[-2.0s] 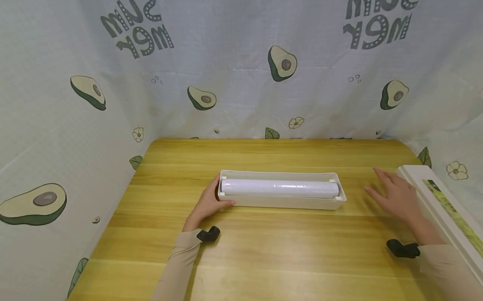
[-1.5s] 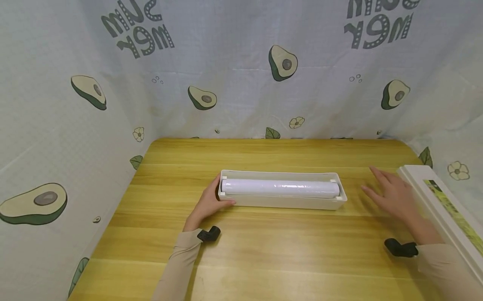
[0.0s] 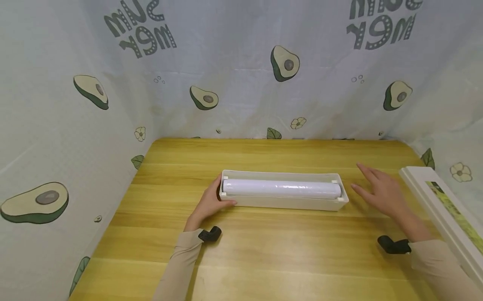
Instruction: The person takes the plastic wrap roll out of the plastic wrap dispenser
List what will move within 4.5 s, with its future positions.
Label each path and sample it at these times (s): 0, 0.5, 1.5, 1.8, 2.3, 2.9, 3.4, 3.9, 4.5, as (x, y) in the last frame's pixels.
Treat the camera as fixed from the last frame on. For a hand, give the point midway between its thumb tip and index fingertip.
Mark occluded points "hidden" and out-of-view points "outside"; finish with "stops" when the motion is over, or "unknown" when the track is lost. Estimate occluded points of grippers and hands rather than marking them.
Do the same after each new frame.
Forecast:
right hand: (365, 175) (359, 173) (352, 173) (349, 173) (342, 173) (335, 174) (329, 177) (324, 181) (313, 184)

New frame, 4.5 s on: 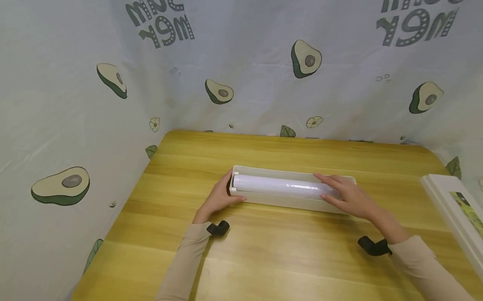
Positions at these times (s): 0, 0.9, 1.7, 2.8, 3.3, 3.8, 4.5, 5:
white plastic wrap roll: (291, 187) (286, 187) (289, 184) (301, 182) (307, 182) (316, 182) (327, 182) (333, 183)
right hand: (328, 187) (319, 190) (325, 190) (338, 188) (346, 191) (355, 192) (367, 195) (374, 197)

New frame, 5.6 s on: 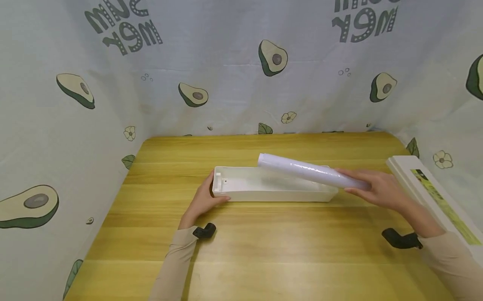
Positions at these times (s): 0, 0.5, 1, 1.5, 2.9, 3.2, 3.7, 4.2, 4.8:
white plastic wrap roll: (315, 172) (321, 173) (328, 173) (333, 174) (346, 176) (348, 177) (352, 177) (356, 177) (360, 177)
right hand: (353, 183) (359, 184) (366, 186) (371, 187) (383, 192) (385, 192) (388, 193) (394, 192) (396, 192)

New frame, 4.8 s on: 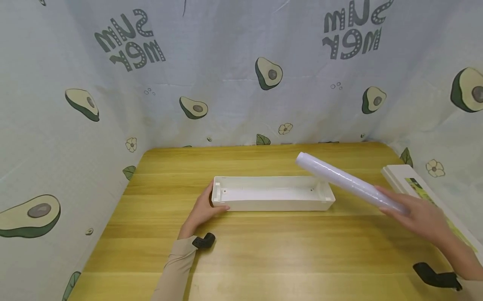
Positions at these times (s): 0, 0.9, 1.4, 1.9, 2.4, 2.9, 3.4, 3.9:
white plastic wrap roll: (353, 184) (363, 183) (364, 183) (368, 183) (370, 184) (375, 187) (378, 188) (380, 190)
right hand: (388, 198) (398, 197) (400, 197) (402, 198) (407, 200) (410, 202) (413, 203) (416, 207)

